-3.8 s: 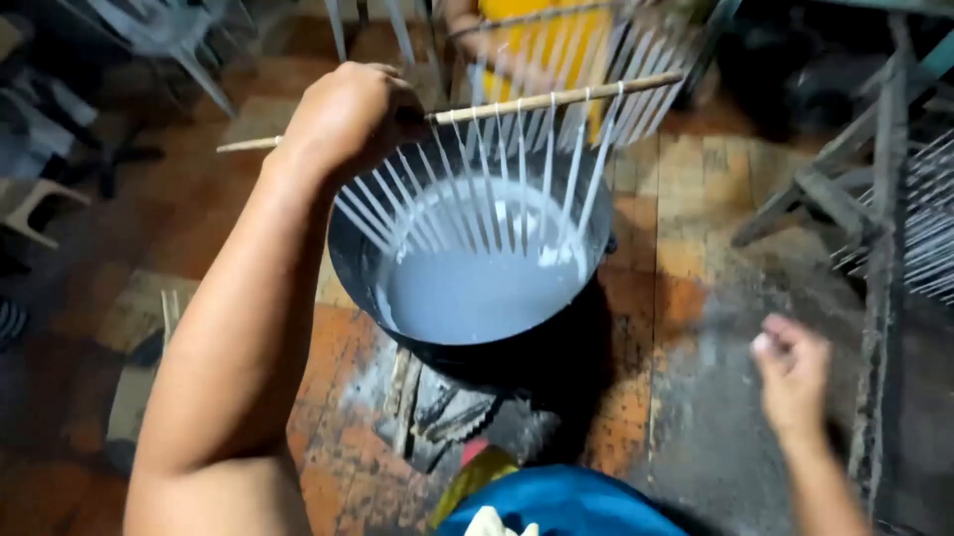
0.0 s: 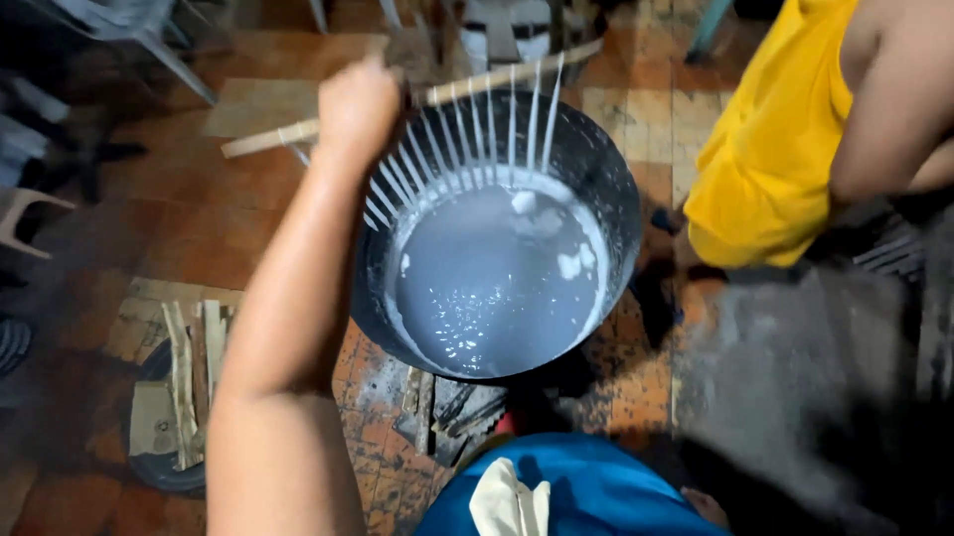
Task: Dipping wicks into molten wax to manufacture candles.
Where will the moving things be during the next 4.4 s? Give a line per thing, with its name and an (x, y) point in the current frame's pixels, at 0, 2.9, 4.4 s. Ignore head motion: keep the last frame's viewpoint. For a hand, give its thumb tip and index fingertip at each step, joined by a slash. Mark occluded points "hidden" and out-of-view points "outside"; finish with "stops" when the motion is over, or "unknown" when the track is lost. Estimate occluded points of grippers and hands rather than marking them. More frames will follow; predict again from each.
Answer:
light bamboo rod with hanging candles: (417, 98) (419, 174) outside
left hand: (399, 95)/(391, 98) (422, 183)/(404, 170) outside
right hand: (678, 486)/(681, 493) outside outside

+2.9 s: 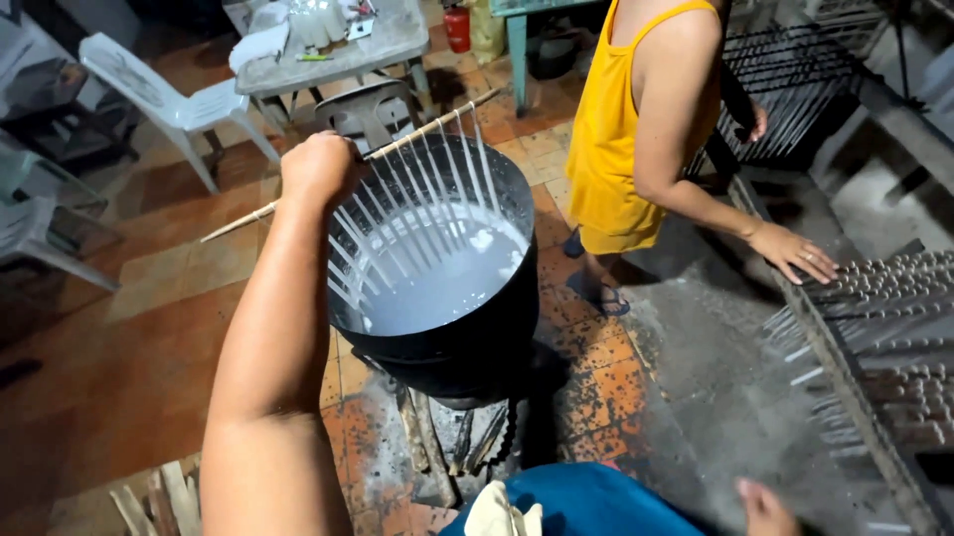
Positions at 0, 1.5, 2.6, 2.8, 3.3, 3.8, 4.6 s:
light bamboo rod with hanging candles: (358, 161) outside outside outside outside outside outside
left hand: (362, 164)/(346, 164) (880, 448)/(894, 433) outside outside (952, 467)/outside (885, 342)/(885, 358) outside
right hand: (738, 465)/(733, 461) outside outside outside outside outside outside

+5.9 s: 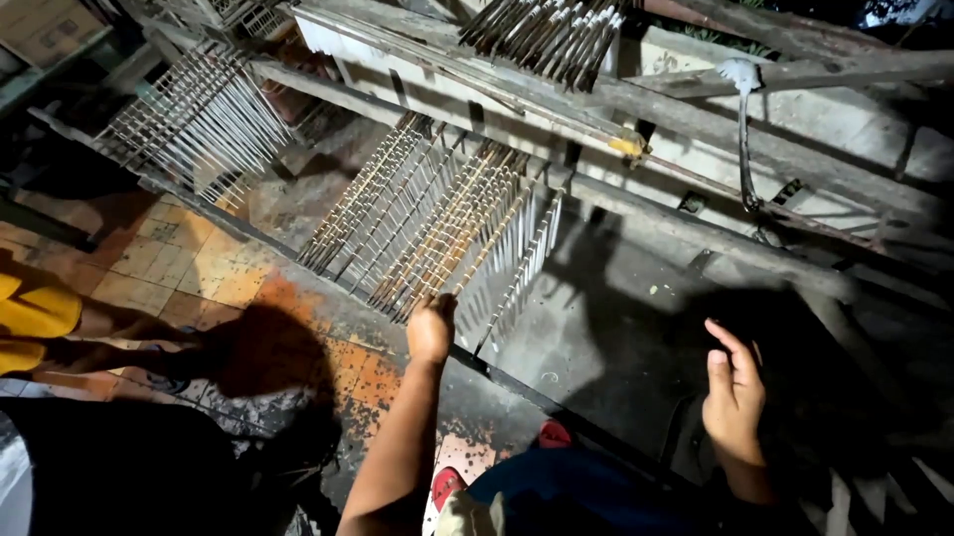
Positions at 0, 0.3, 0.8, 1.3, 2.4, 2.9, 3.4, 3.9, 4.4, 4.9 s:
dark wooden rod with hanging candles: (522, 268) (522, 268) (522, 268) (522, 268) (542, 166) (282, 278) (84, 399) outside outside outside
left hand: (452, 298)/(455, 296) (458, 293)/(461, 292) (462, 302)/(452, 306) (475, 296)/(461, 305) (384, 321)/(391, 302) outside outside outside outside outside
right hand: (719, 351)/(711, 326) (726, 362)/(718, 337) (741, 367)/(731, 344) (758, 368)/(749, 344) (612, 187)/(591, 151) (139, 383)/(146, 365) outside outside outside outside

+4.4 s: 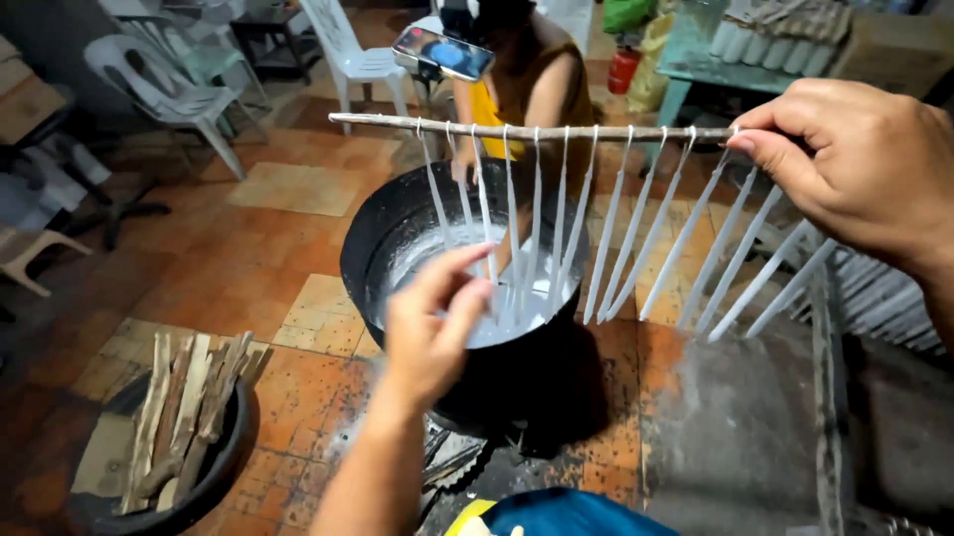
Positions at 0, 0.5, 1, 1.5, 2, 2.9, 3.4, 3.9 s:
dark wooden rod with hanging candles: (611, 134) (559, 93) (526, 140) (507, 145) (501, 115) (484, 127) (472, 171) (461, 193)
left hand: (481, 279)/(484, 245) (480, 263)/(477, 229) (439, 265)/(442, 230) (451, 235)/(451, 193) (451, 292)/(460, 274) (434, 314)/(445, 313) (394, 167)/(388, 137) (424, 185)/(407, 184)
right hand: (738, 134)/(739, 132) (639, 81)/(645, 82) (554, 120)/(559, 120) (524, 124)/(533, 125) (513, 97)/(523, 98) (496, 105)/(509, 111) (516, 143)/(525, 142) (494, 165)/(494, 131)

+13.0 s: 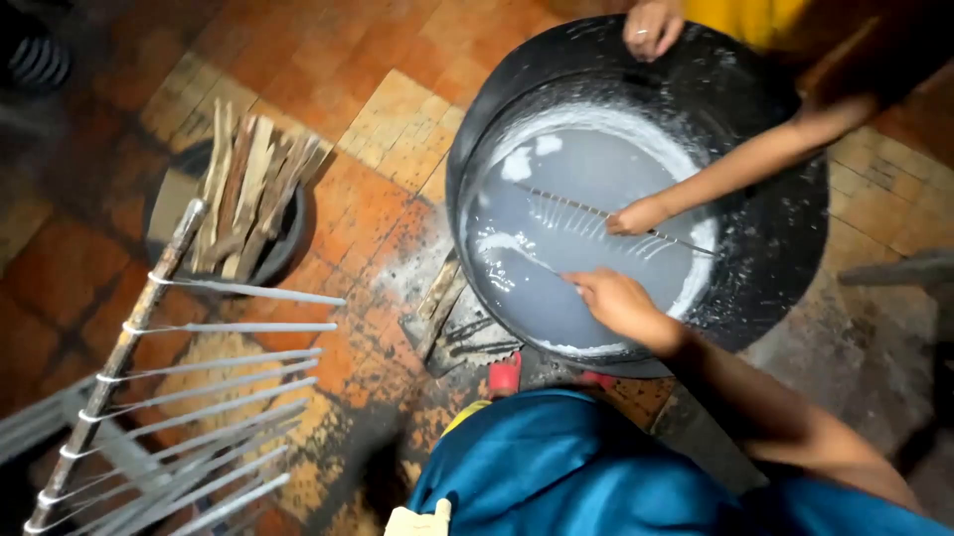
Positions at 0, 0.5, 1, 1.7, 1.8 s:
dark wooden rod with hanging candles: hidden hidden (359, 106) (692, 134) (678, 176)
wax-coated long-handled spoon: (534, 261) (578, 323) (627, 349) (809, 482) (821, 485)
right hand: (581, 288)/(566, 280) (637, 411)/(624, 383) (657, 432)/(657, 408) outside/(753, 532) outside/(762, 534)

